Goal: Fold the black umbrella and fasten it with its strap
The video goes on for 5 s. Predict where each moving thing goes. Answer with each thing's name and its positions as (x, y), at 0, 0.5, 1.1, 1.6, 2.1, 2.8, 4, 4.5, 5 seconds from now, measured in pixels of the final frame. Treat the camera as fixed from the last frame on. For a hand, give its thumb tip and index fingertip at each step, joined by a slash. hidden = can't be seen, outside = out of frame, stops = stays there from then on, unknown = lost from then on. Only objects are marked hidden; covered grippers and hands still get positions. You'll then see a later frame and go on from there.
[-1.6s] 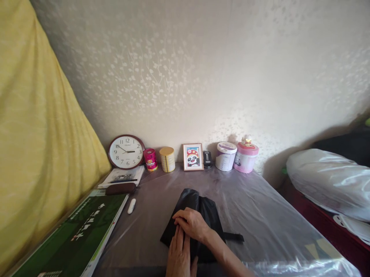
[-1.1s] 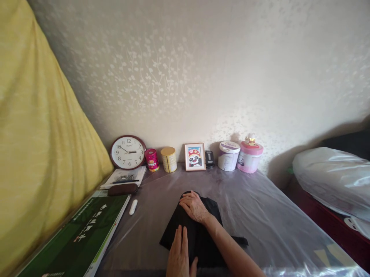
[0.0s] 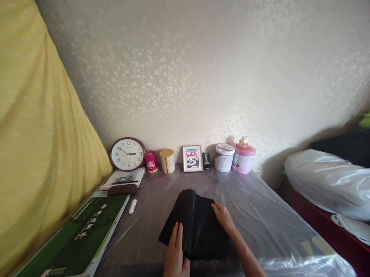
black folding umbrella: (194, 225) (192, 225) (189, 226) (187, 226) (186, 226) (184, 224) hidden hidden (192, 225)
left hand: (179, 261)/(181, 225) (179, 263)/(180, 225) (178, 263)/(178, 227) (177, 259)/(176, 235) (182, 258)/(187, 229) (168, 265)/(176, 227) unknown
right hand: (212, 203)/(213, 212) (195, 190)/(195, 198) (184, 191)/(184, 187) (178, 195)/(178, 190) (174, 208)/(169, 208) (180, 193)/(176, 195) unknown

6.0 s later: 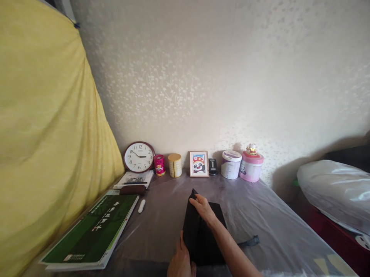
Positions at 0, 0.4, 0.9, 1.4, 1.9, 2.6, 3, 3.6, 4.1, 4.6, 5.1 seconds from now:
left hand: (187, 265)/(184, 235) (186, 267)/(182, 243) (183, 263)/(190, 232) (184, 255)/(193, 233) (184, 265)/(192, 232) (185, 274)/(189, 232) (185, 274)/(188, 238) (184, 257)/(183, 247) (190, 256)/(191, 235) (189, 260)/(187, 232) (191, 255)/(188, 230)
right hand: (189, 198)/(189, 201) (184, 204)/(183, 207) (184, 216)/(179, 217) (188, 203)/(185, 206) (219, 201)/(218, 200) (211, 211)/(209, 215) (189, 206)/(188, 206) (185, 213)/(181, 214) (183, 221)/(179, 223) (187, 205)/(183, 209) (209, 200)/(208, 198)

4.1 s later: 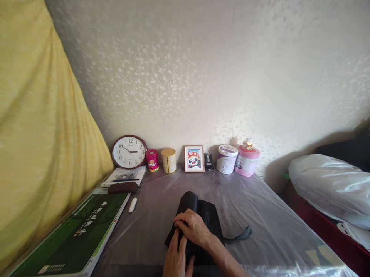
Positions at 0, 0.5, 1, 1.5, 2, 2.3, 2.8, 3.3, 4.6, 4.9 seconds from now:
left hand: (185, 254)/(186, 233) (184, 259)/(182, 230) (186, 254)/(183, 228) (186, 266)/(183, 228) (180, 272)/(182, 228) (181, 272)/(182, 233) (181, 268)/(178, 240) (187, 251)/(185, 233) (186, 256)/(182, 226) (186, 250)/(182, 226)
right hand: (178, 220)/(173, 222) (181, 203)/(178, 206) (205, 196)/(203, 193) (213, 214)/(213, 212) (190, 201)/(188, 203) (185, 204)/(185, 199) (180, 207)/(178, 211) (179, 211)/(176, 217) (186, 192)/(182, 194) (211, 197)/(208, 198)

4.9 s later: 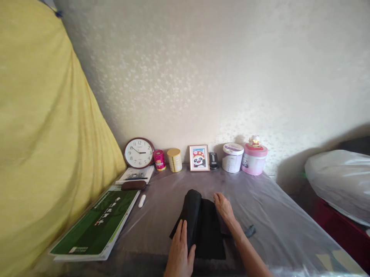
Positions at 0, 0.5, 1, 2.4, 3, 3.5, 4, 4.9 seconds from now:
left hand: (189, 245)/(185, 222) (188, 257)/(184, 222) (180, 260)/(182, 224) unknown
right hand: (215, 196)/(212, 197) (215, 205)/(213, 208) (208, 201)/(206, 206) (182, 205)/(178, 209) (181, 209)/(177, 213) (186, 193)/(182, 196) (210, 202)/(206, 201) unknown

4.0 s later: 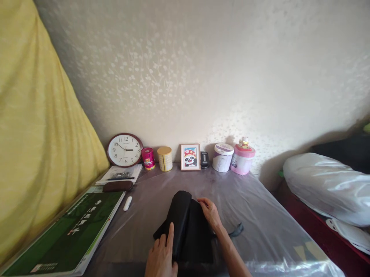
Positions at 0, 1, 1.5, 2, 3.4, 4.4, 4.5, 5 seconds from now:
left hand: (167, 264)/(171, 223) (165, 253)/(168, 228) (171, 256)/(165, 227) (170, 261)/(166, 228) (170, 265)/(169, 239) (172, 256)/(172, 235) (170, 257)/(172, 235) (170, 256)/(169, 232)

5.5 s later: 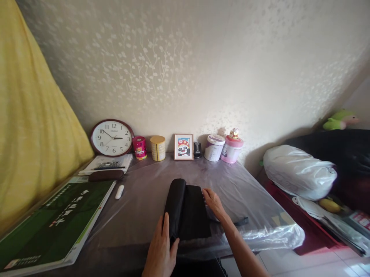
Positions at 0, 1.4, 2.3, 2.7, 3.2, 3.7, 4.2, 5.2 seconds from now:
left hand: (172, 234)/(167, 213) (166, 243)/(167, 219) (169, 240)/(164, 220) (173, 239)/(165, 219) (169, 240)/(165, 217) (166, 240)/(165, 216) (169, 238)/(166, 216) (169, 238)/(164, 217)
right hand: (204, 189)/(201, 191) (170, 197)/(172, 191) (167, 202)/(163, 206) (166, 204)/(164, 207) (168, 198)/(164, 200) (181, 182)/(179, 178) (195, 193)/(195, 189) (170, 198)/(170, 191)

